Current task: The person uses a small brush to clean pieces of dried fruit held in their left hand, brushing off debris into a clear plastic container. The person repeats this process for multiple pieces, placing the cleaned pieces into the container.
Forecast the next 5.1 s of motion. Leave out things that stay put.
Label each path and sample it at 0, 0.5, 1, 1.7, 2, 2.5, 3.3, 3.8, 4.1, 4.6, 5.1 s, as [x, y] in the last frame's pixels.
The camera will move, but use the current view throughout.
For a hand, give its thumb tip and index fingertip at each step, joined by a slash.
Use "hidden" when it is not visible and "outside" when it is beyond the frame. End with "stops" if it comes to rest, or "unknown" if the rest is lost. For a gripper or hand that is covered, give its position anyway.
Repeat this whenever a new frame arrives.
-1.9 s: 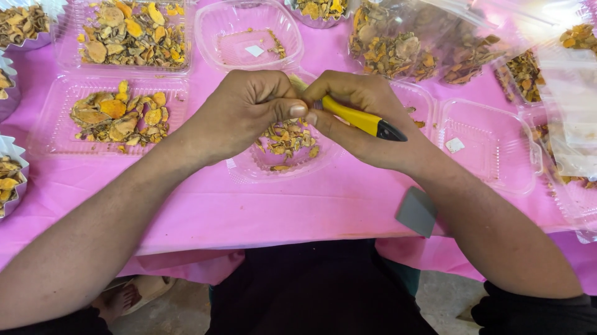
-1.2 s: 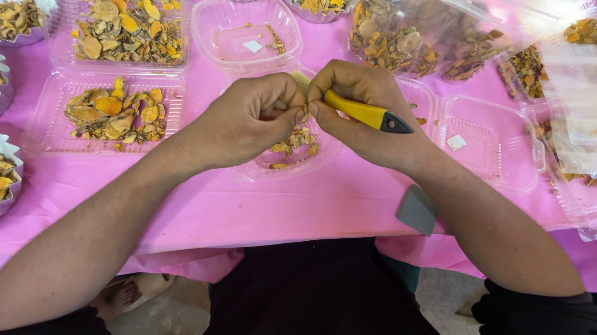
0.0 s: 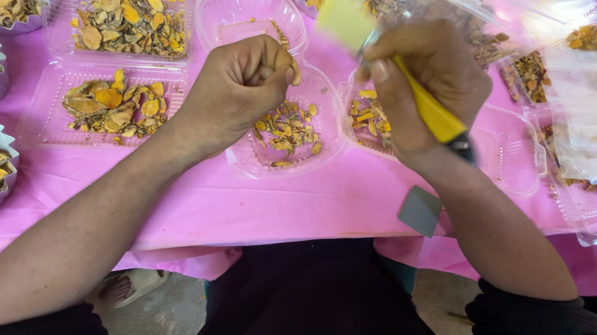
yellow-handled brush: [409, 82] [411, 82] [368, 99] [352, 104] [385, 114] [396, 126] [377, 130] [435, 69] [396, 71] [334, 113] [328, 107]
small dried fruit piece: hidden hidden hidden [312, 103] [297, 70] [291, 61] [293, 69] [331, 84] hidden hidden hidden
left hand: [293, 70]/[271, 86] [308, 116]/[296, 122] [289, 141]/[273, 152] [311, 101]/[303, 118] [295, 69]/[272, 97] [288, 54]/[275, 89] [291, 78]/[278, 91] [329, 89]/[334, 93] [334, 111]/[339, 90] [282, 136]/[269, 141] [288, 109]/[275, 115]
right hand: [382, 55]/[377, 55] [385, 49]/[380, 58] [346, 90]/[335, 92] [315, 104]/[320, 107] [354, 98]/[348, 88] [362, 106]/[339, 113] [358, 107]/[349, 102] [400, 30]/[381, 37] [365, 42]/[351, 46] [314, 96]/[299, 105] [293, 99]/[297, 107]

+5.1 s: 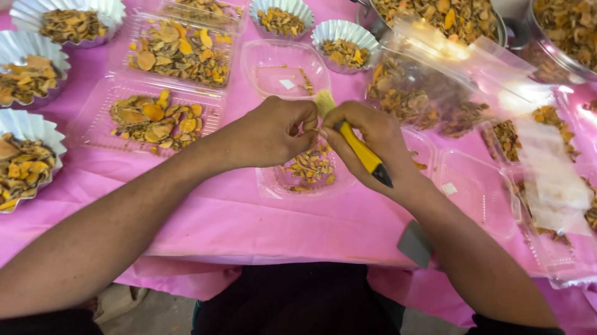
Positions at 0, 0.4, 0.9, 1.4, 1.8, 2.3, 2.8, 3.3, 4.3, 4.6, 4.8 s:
yellow-handled brush: [351, 138] [357, 143] [356, 145] [369, 167] [379, 153] [366, 143] [399, 146] [381, 164] [390, 135] [362, 152] [364, 150]
small dried fruit piece: [318, 130] [319, 133] [326, 124] [316, 113] [314, 114] [329, 126] [319, 118] [314, 118] hidden hidden hidden
left hand: [310, 137]/[301, 140] [315, 137]/[304, 141] [322, 126]/[317, 138] [312, 111]/[301, 125] [309, 112]/[297, 127] [326, 127]/[325, 135] [315, 118]/[300, 129] [314, 116]/[303, 127] [302, 173]/[290, 150] [287, 175]/[294, 168] [298, 166]/[295, 165]
right hand: [323, 128]/[325, 135] [326, 138]/[328, 127] [334, 130]/[330, 130] [346, 159]/[334, 150] [355, 133]/[345, 137] [336, 126]/[337, 128] [376, 119]/[389, 101] [346, 146]/[343, 142] [367, 123]/[369, 136] [347, 144]/[349, 150] [350, 142]/[351, 148]

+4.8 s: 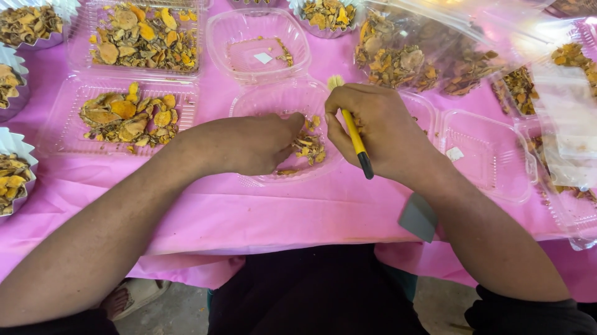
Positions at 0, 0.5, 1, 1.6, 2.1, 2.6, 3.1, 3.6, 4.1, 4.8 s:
yellow-handled brush: [349, 125] [389, 117] [366, 133] [356, 145] [394, 130] [374, 149] [442, 101] [436, 107] [425, 100] [351, 116]
pinch of dried fruit pieces: hidden [291, 112] [282, 114] [282, 129] [293, 119] [289, 123] [368, 112] hidden hidden hidden
left hand: [284, 149]/[281, 148] [297, 121]/[280, 128] [282, 126]/[281, 130] [290, 142]/[284, 137] [291, 132]/[269, 136] [277, 137]/[286, 139] [366, 119]/[353, 127] [365, 126]/[365, 138] [332, 116]/[318, 109] [276, 137]/[260, 147]
right hand: [333, 117]/[333, 124] [347, 101]/[349, 87] [327, 126]/[320, 122] [320, 139]/[308, 130] [344, 115]/[339, 114] [338, 137]/[326, 138] [407, 64]/[409, 54] [404, 73]/[395, 60] [380, 70]/[375, 63] [313, 113]/[307, 112]

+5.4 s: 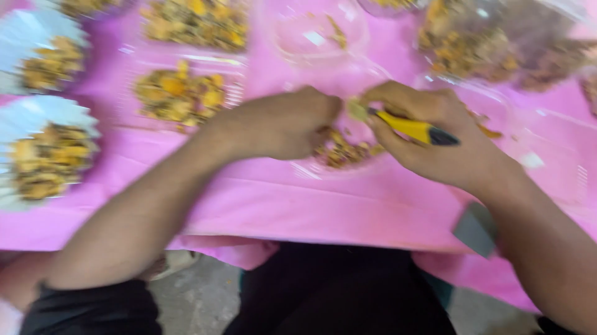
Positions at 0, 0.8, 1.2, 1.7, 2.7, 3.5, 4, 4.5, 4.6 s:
yellow-handled brush: [399, 125] [397, 119] [454, 120] [432, 127] [425, 125] [462, 111] outside [395, 128] [366, 138]
pinch of dried fruit pieces: hidden hidden [350, 115] [335, 113] [333, 110] [331, 77] hidden hidden hidden
left hand: [320, 131]/[318, 134] [322, 149]/[333, 145] [343, 130]/[346, 122] [341, 128]/[341, 123] [339, 120]/[327, 118] [341, 67]/[334, 83] [464, 91]/[432, 107] [316, 86]/[309, 92] [293, 96]/[306, 95]
right hand: [368, 119]/[360, 106] [371, 118]/[364, 105] [407, 100]/[402, 81] [389, 127]/[377, 105] [389, 125]/[371, 118] [408, 95]/[395, 82] outside/[554, 21] [363, 125]/[358, 132] [346, 139]/[363, 157]

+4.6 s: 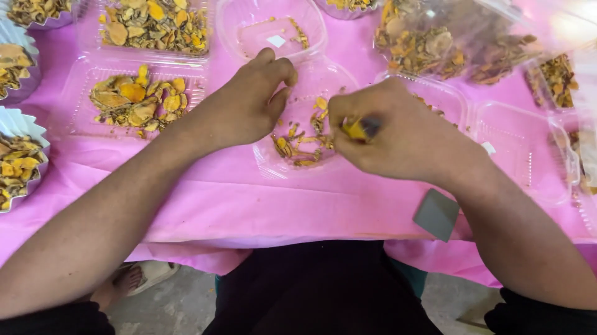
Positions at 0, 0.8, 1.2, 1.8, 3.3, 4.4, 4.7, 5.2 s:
yellow-handled brush: [353, 128] [344, 119] [366, 116] [378, 119] [421, 137] [455, 109] [550, 42] [458, 103]
pinch of dried fruit pieces: hidden hidden hidden hidden [311, 118] [314, 87] [411, 59] hidden
left hand: [280, 93]/[292, 92] [264, 106]/[297, 87] [267, 103]/[297, 97] [296, 161]/[297, 158] [303, 136]/[317, 124] [306, 106]/[327, 90] [388, 82]/[395, 68] [318, 148]/[310, 130]
right hand: [334, 131]/[350, 147] [308, 126]/[297, 123] [332, 126]/[316, 117] [352, 119]/[342, 120] [376, 140]/[367, 131] [400, 115]/[392, 105] [517, 29]/[535, 21] [399, 96]/[391, 80]

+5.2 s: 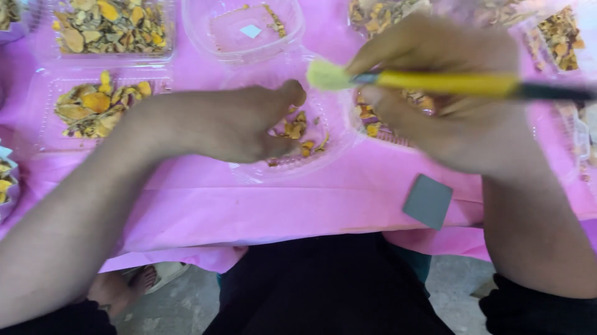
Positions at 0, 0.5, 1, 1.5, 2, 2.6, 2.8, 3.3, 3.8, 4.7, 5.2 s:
yellow-handled brush: [434, 83] [351, 110] [387, 119] [392, 118] [473, 61] [310, 150] [282, 158] [279, 130] [301, 109] [347, 113] [341, 130]
pinch of dried fruit pieces: hidden hidden [282, 111] [264, 72] hidden hidden hidden hidden hidden hidden hidden
left hand: [293, 146]/[283, 127] [273, 147]/[281, 136] [287, 125]/[276, 121] [274, 73]/[271, 78] [401, 79]/[376, 66] [240, 106]/[242, 110] [231, 107]/[248, 99] [230, 94]/[247, 79] [280, 167]/[279, 139] [259, 123]/[253, 116] [251, 130]/[246, 116]
right hand: [364, 83]/[353, 64] [316, 104]/[305, 88] [341, 120]/[335, 113] [349, 109]/[344, 107] [443, 33]/outside [300, 151]/[301, 162] [259, 165]/[257, 169] [260, 141]/[238, 136] [278, 114]/[263, 107] [307, 112]/[301, 104] [309, 125]/[293, 114]

